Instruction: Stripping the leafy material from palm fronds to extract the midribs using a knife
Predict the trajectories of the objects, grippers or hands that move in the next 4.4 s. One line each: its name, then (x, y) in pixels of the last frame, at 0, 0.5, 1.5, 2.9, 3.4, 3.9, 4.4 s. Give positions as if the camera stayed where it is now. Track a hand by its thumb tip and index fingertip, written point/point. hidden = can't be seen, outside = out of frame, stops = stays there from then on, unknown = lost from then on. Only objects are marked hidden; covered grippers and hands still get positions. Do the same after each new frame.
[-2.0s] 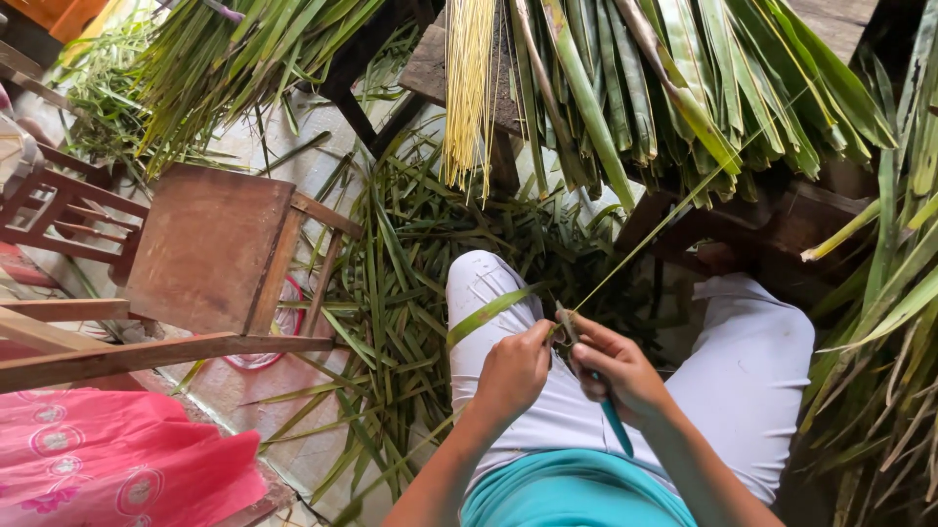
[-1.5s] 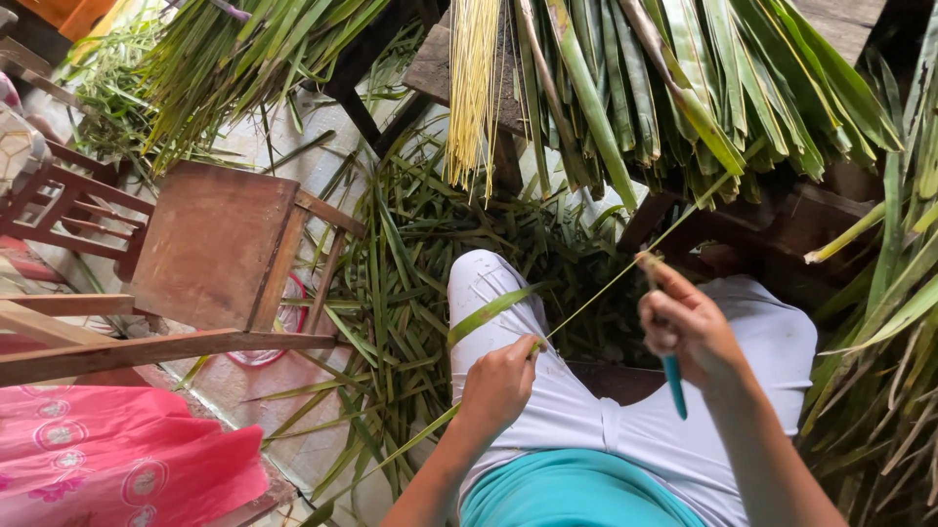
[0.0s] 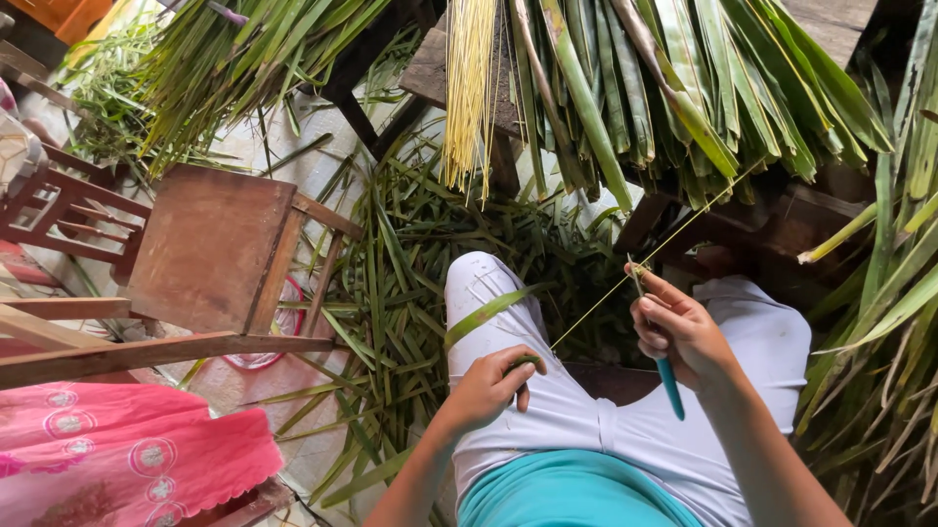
small knife with teal handle: (655, 340) (636, 353) (592, 389) (637, 343) (600, 385) (677, 324) (629, 372)
palm leaflet with long thin midrib: (616, 287) (611, 287) (619, 262) (637, 262) (660, 255) (648, 278) (639, 270)
left hand: (529, 369)/(544, 373) (525, 369)/(542, 362) (542, 348)/(552, 345) (548, 357)/(558, 351) (556, 343)/(563, 335) (545, 363)/(555, 371) (549, 356)/(560, 376)
right hand: (642, 305)/(631, 266) (623, 322)/(602, 284) (576, 362)/(570, 312) (624, 307)/(620, 276) (586, 353)/(584, 313) (670, 292)/(664, 252) (618, 339)/(605, 302)

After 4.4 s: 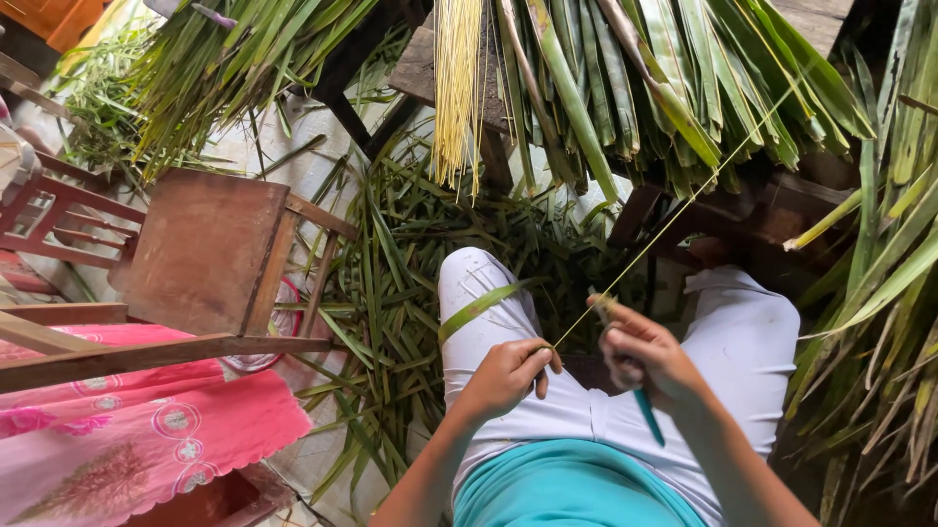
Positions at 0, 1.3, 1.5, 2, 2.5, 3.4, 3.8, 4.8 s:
small knife with teal handle: (626, 367) (584, 409) (586, 403) (585, 385) (600, 371) (622, 345) (611, 362) (603, 377)
palm leaflet with long thin midrib: (633, 265) (657, 234) (662, 231) (647, 236) (614, 245) (624, 244) (604, 250) (655, 239)
left hand: (545, 352)/(557, 372) (543, 359)/(557, 349) (544, 351)/(551, 347) (548, 348)/(549, 342) (549, 344)/(553, 358) (538, 361)/(550, 367) (541, 340)/(548, 341) (534, 353)/(536, 346)
right hand: (614, 335)/(600, 298) (563, 382)/(555, 326) (567, 370)/(556, 320) (570, 355)/(556, 313) (580, 339)/(569, 302) (612, 323)/(598, 279) (593, 339)/(578, 293) (587, 351)/(571, 306)

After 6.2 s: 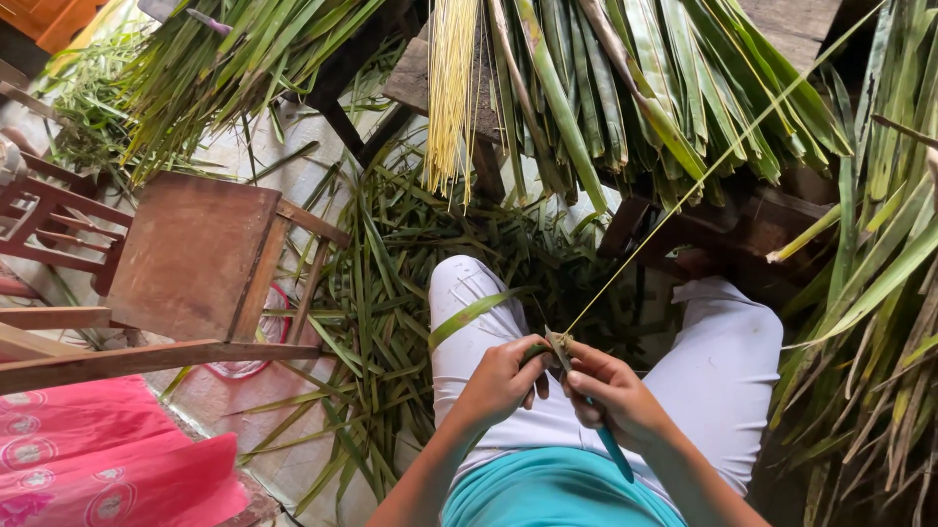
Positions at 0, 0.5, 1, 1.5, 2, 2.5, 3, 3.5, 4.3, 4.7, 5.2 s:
small knife with teal handle: (588, 404) (587, 403) (580, 408) (594, 394) (640, 363) (621, 382) (630, 369) (659, 347) (661, 342) (601, 395) (622, 377)
palm leaflet with long thin midrib: (677, 208) (678, 213) (698, 244) (674, 227) (674, 214) (698, 213) (690, 214) (688, 233) (689, 238) (699, 221) (693, 217)
left hand: (544, 365)/(556, 368) (540, 367)/(551, 372) (544, 365)/(547, 360) (558, 359)/(558, 362) (544, 369)/(550, 362) (559, 368)/(569, 361) (552, 363)/(557, 376) (541, 377)/(544, 400) (525, 375)/(524, 371) (538, 364)/(537, 362) (529, 371)/(527, 371)
right hand: (577, 376)/(557, 334) (573, 379)/(559, 327) (566, 378)/(555, 328) (577, 373)/(565, 340) (625, 341)/(614, 301) (607, 358)/(586, 323) (616, 342)/(599, 299) (648, 319)/(629, 279) (650, 314)/(627, 280) (589, 365)/(566, 330) (614, 344)/(598, 305)

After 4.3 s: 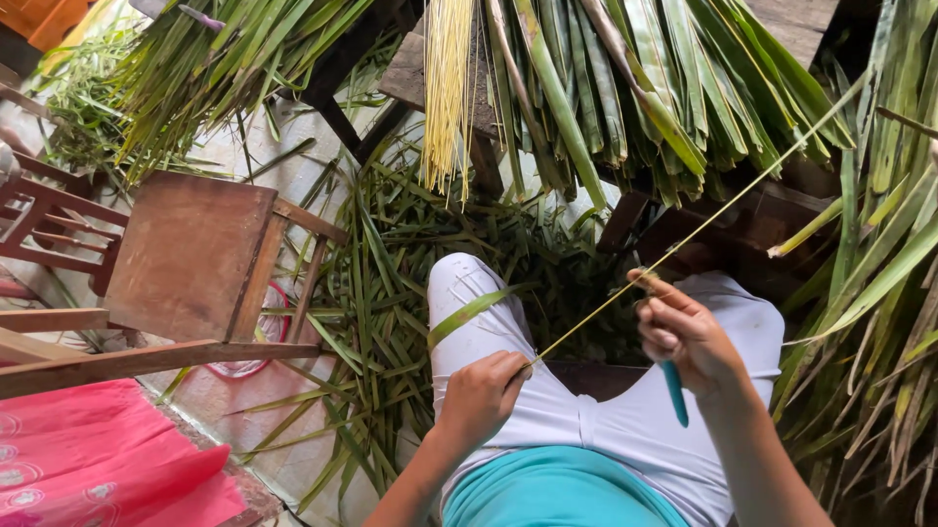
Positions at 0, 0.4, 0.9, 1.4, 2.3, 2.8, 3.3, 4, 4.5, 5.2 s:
small knife with teal handle: (661, 341) (601, 394) (622, 376) (614, 374) (580, 410) (591, 395) (593, 396) (593, 402) (655, 366) (646, 370)
palm leaflet with long thin midrib: (689, 237) (699, 220) (692, 216) (699, 217) (727, 241) (728, 234) (707, 220) (704, 247) (698, 255) (719, 234)
left hand: (525, 374)/(524, 370) (538, 364)/(537, 361) (530, 371)/(527, 370) (543, 375)/(550, 378) (542, 355)/(548, 341) (550, 359)/(551, 359) (552, 355)/(555, 362) (543, 355)/(545, 376) (528, 364)/(520, 391) (532, 367)/(536, 389)
right hand: (650, 313)/(627, 279) (589, 364)/(566, 329) (614, 343)/(598, 304) (607, 341)/(597, 303) (566, 373)/(553, 328) (573, 372)/(561, 336) (579, 370)/(570, 332) (576, 378)/(563, 341) (642, 335)/(628, 300) (630, 343)/(617, 305)

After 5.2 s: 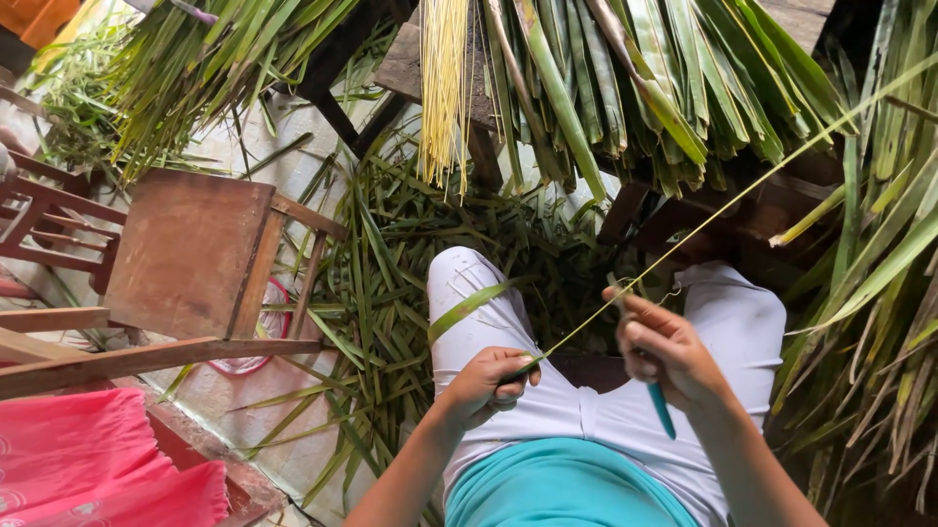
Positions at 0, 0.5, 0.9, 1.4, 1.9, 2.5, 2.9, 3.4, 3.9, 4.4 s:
small knife with teal handle: (642, 357) (669, 345) (637, 353) (639, 374) (622, 386) (611, 391) (605, 375) (612, 379) (634, 370) (646, 355)
palm leaflet with long thin midrib: (711, 218) (697, 247) (706, 218) (727, 261) (503, 247) (471, 349) (494, 372) (568, 348) (588, 345) (574, 361)
left hand: (529, 359)/(534, 380) (518, 362)/(524, 382) (558, 362)/(574, 361) (550, 385)/(562, 381) (495, 357)/(506, 353) (554, 331)/(556, 318) (564, 346)/(569, 335) (581, 345)/(588, 328) (586, 356)/(596, 365) (566, 376)/(578, 378)
right hand: (625, 331)/(612, 293) (656, 311)/(638, 277) (632, 322)/(622, 285) (644, 345)/(640, 305) (620, 358)/(614, 319) (605, 367)/(601, 318) (602, 353)/(592, 324) (602, 359)/(602, 310) (618, 351)/(650, 279) (632, 333)/(629, 289)

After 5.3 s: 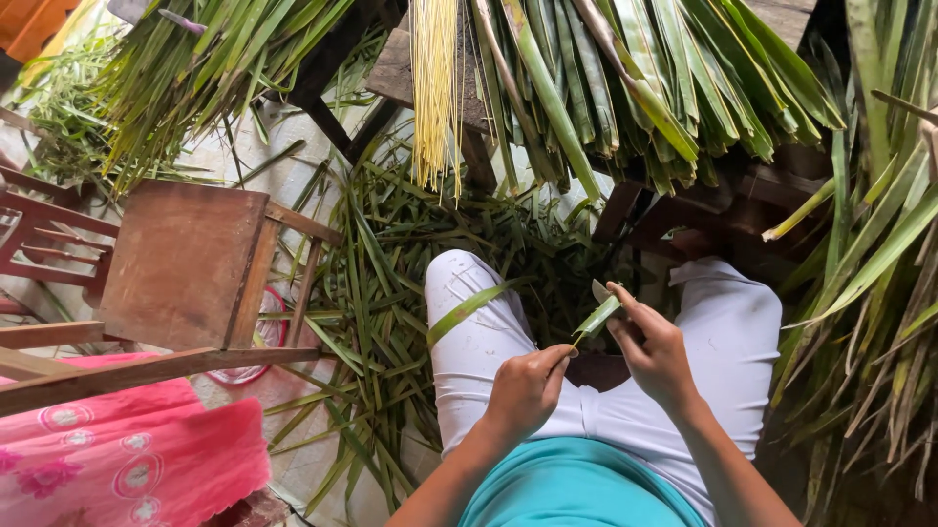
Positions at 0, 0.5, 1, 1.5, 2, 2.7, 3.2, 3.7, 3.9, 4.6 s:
small knife with teal handle: (627, 331) (616, 340) (642, 348) (608, 368) (644, 335) (609, 365) (603, 381) (599, 385) (633, 359) (602, 387)
palm leaflet with long thin midrib: (572, 347) (574, 349) (520, 317) (567, 336) (565, 352) (567, 338) (573, 329) (567, 333) stops
left hand: (562, 364)/(571, 349) (562, 368)/(568, 352) (511, 328)/(522, 322) (565, 344)/(570, 346) (558, 364)/(564, 364) (564, 351)/(574, 353) (567, 346)/(576, 345) (560, 348)/(568, 347) (559, 353)/(565, 353) (552, 353)/(564, 358)
right hand: (612, 326)/(610, 283) (601, 316)/(599, 287) (622, 319)/(618, 289) (588, 344)/(583, 305) (628, 307)/(626, 274) (597, 336)/(589, 307) (586, 354)/(574, 321) (588, 348)/(571, 322) (613, 320)/(595, 296) (588, 350)/(571, 322)

